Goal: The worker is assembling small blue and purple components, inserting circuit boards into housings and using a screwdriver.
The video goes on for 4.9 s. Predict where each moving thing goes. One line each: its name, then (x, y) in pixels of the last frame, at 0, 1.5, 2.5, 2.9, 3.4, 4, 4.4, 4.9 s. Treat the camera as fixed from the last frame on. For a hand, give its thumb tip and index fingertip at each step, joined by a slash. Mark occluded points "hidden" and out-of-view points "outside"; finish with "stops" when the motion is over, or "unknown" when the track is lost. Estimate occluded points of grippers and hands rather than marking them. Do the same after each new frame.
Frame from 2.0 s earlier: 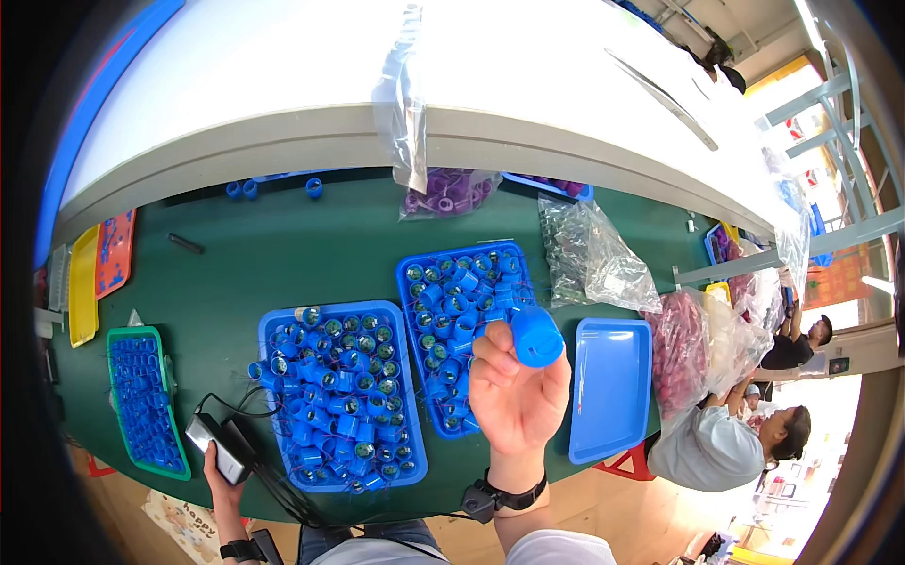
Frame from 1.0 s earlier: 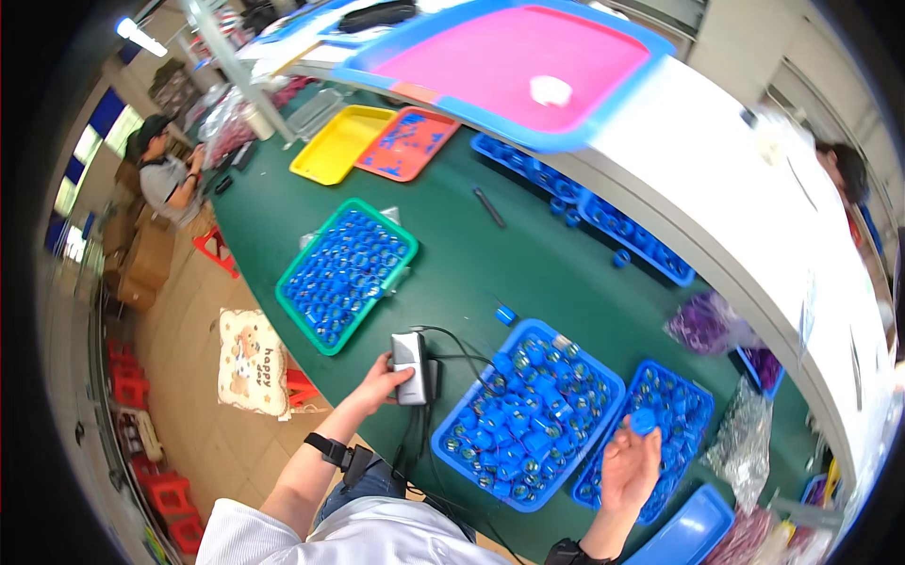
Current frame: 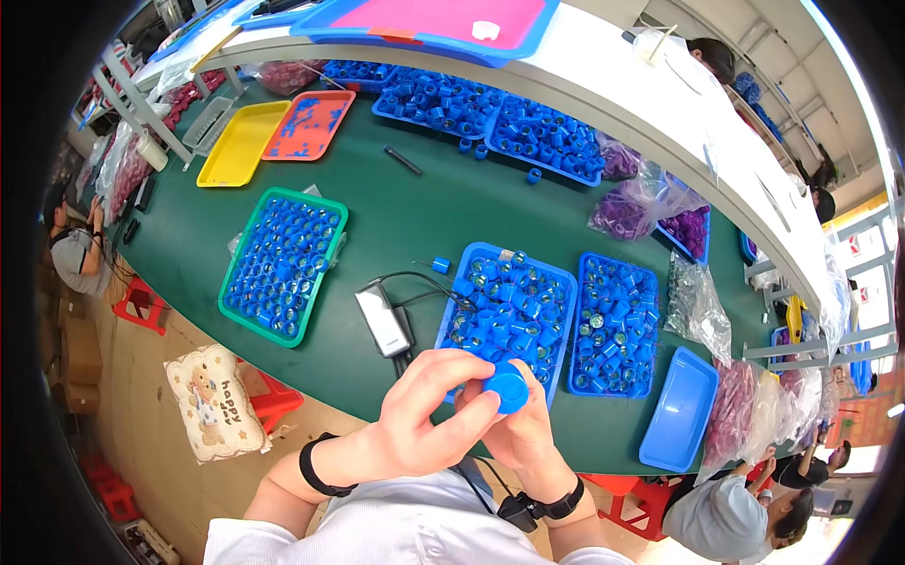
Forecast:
blue cylindrical housing: (505, 388) (420, 383) (397, 400) (337, 347) (390, 376) hidden hidden hidden
left hand: (491, 409)/(497, 397) (372, 359)/(446, 349) (354, 374)/(447, 380) (336, 343)/(342, 330) (385, 365)/(403, 369) (440, 331)/(443, 333) (475, 352)/(475, 352) (467, 362)/(468, 358)
right hand: (519, 410)/(495, 378) (503, 401)/(488, 411) (507, 418)/(493, 422) (486, 416)/(479, 425) (639, 396)/(627, 400) (705, 340)/(696, 341) (705, 341)/(701, 355) (724, 350)/(720, 351)

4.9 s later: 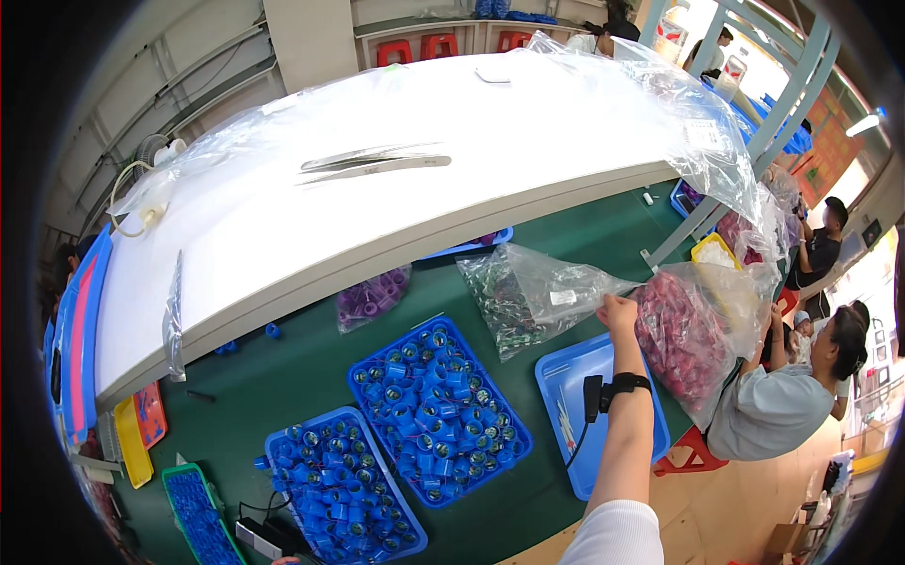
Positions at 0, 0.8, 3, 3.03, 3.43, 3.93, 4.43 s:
clear bag of circuit boards: (534, 294) (459, 353) (501, 309) (508, 308) (504, 312) (501, 313) (519, 307)
left hand: outside/(289, 559) (448, 407)/(441, 396) (301, 527)/(309, 537) (300, 528)/(308, 538) (304, 529)/(312, 539) (309, 529)/(316, 539) (273, 522)/(285, 510)
right hand: (604, 297)/(603, 300) (438, 397)/(459, 393) (530, 296)/(529, 300) (524, 302)/(525, 303) (520, 326)/(521, 311) (524, 314)/(528, 309) (569, 319)/(565, 309)

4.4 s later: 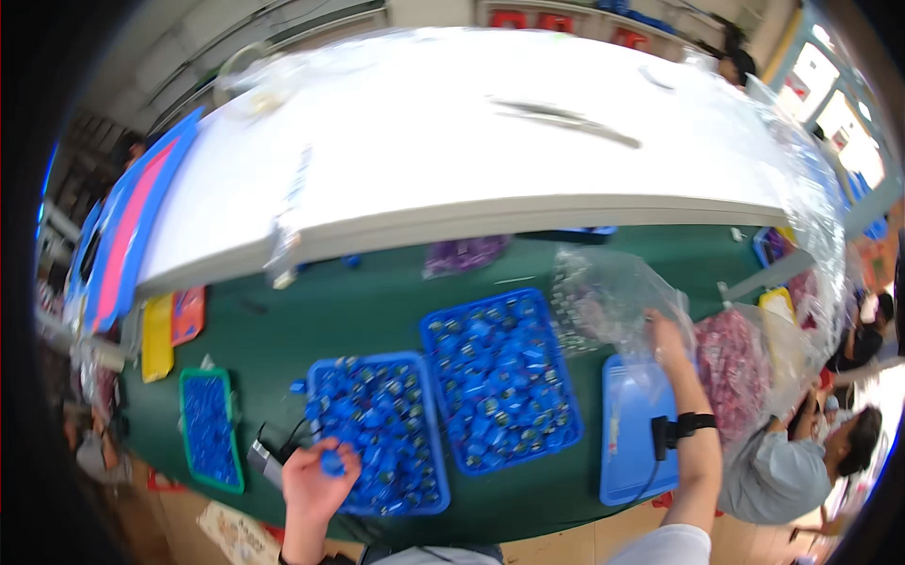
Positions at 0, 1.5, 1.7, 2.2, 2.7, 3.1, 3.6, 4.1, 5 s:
blue cylindrical housing: (332, 462) (173, 513) (171, 518) (166, 523) (180, 521) (186, 527) (190, 531) (194, 528) (182, 521)
clear bag of circuit boards: (611, 301) (419, 436) stops
left hand: (310, 453)/(328, 444) (162, 504)/(175, 500) (161, 508)/(173, 506) (153, 512)/(170, 511) (169, 513)/(182, 508) (178, 526)/(187, 510) (179, 527)/(195, 520) (184, 526)/(199, 516) (175, 525)/(179, 503)
right hand: (649, 327)/(648, 316) (182, 534)/(182, 513) (183, 533)/(180, 514) (188, 540)/(178, 516) (199, 539)/(184, 524) (206, 548)/(187, 537) (206, 551)/(186, 537) (205, 549)/(182, 531) (198, 540)/(186, 533)

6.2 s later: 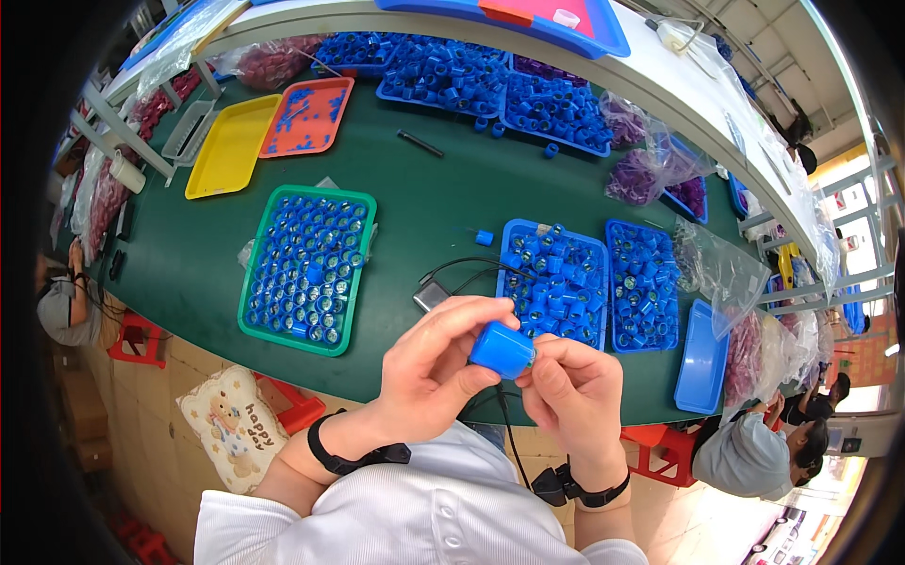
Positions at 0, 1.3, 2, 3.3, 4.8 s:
blue cylindrical housing: (502, 350) (520, 384) (540, 400) (530, 412) (522, 387)
left hand: (499, 378)/(509, 322) (522, 399)/(527, 345) (516, 407)/(540, 368) (507, 404)/(528, 374) (479, 380)/(527, 352)
right hand: (536, 364)/(517, 368) (553, 373)/(520, 377) (571, 367)/(523, 364) (569, 382)/(509, 360) (545, 363)/(506, 351)

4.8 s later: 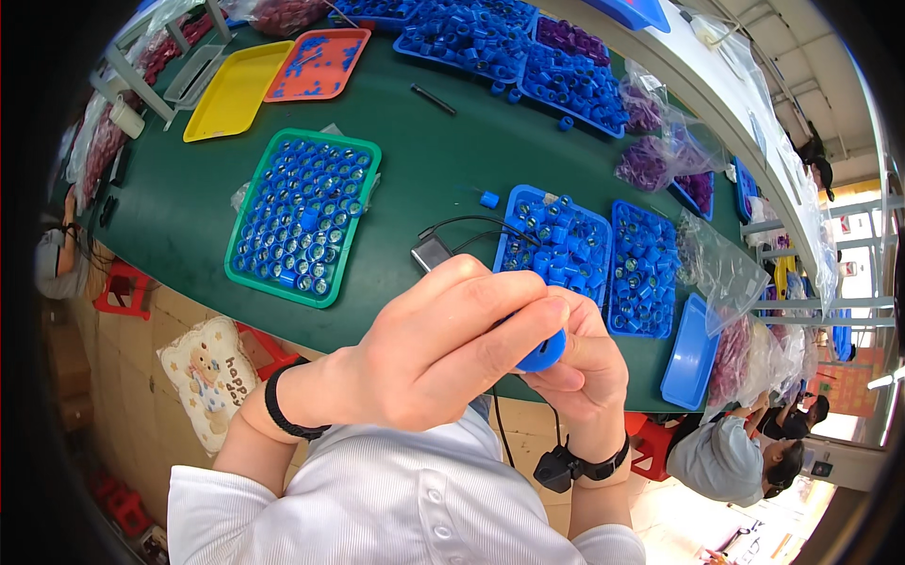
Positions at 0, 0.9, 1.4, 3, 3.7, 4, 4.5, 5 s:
blue cylindrical housing: (537, 346) (527, 329) (476, 266) (343, 276) (322, 218) (461, 230) (543, 317) (526, 346)
small round circuit board with wires: hidden hidden hidden (345, 275) (322, 217) (463, 227) (542, 317) hidden
black rod tool with blue end: (433, 99) (433, 99) (433, 99) (433, 99) (453, 107) (628, 149) (677, 359) (617, 377)
left hand: (489, 334)/(555, 303) (483, 315)/(539, 290) (462, 277)/(486, 222) (329, 259)/(368, 251) (321, 199)/(339, 216) (458, 192)/(476, 232) (552, 249)/(562, 323) (518, 298)/(532, 340)
right hand: (563, 323)/(520, 306) (555, 314)/(507, 295) (548, 336)/(511, 289) (464, 123)/(457, 117) (450, 132)/(450, 118) (712, 167)/(649, 182) (795, 439)/(703, 436) (602, 414)/(595, 416)

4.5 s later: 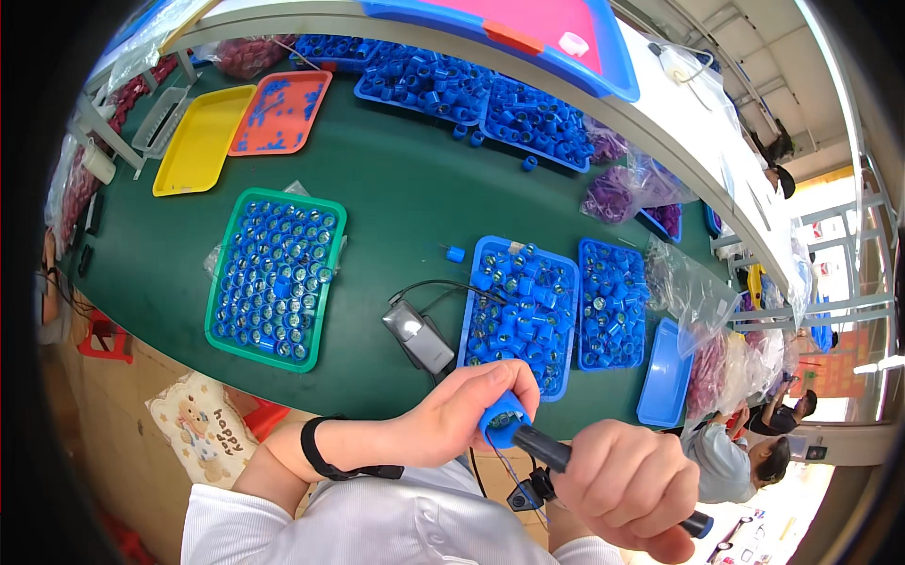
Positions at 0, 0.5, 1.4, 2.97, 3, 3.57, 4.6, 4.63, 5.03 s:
black rod tool with blue end: (608, 480) (559, 491) hidden hidden hidden hidden hidden hidden hidden
blue cylindrical housing: (454, 254) (454, 254) (454, 254) (475, 238) (482, 240) hidden (381, 291) stops
blue cylindrical housing: (529, 164) (529, 164) (529, 164) (548, 217) (549, 218) hidden hidden hidden hidden
left hand: (509, 366)/(522, 418) (482, 395)/(497, 427) (503, 331)/(494, 306) (479, 249)/(478, 219) (488, 248)/(487, 222) (491, 255)/(498, 233) (368, 313)/(367, 300) (367, 314)/(366, 302) (361, 311)/(359, 302)
right hand: (696, 549)/(632, 527) (546, 518)/(548, 505) (543, 363)/(564, 342) (543, 215)/(550, 202) (544, 225)/(552, 210) (562, 253)/(564, 241) (498, 125)/(505, 119) (503, 123)/(509, 117) (526, 121)/(529, 116)

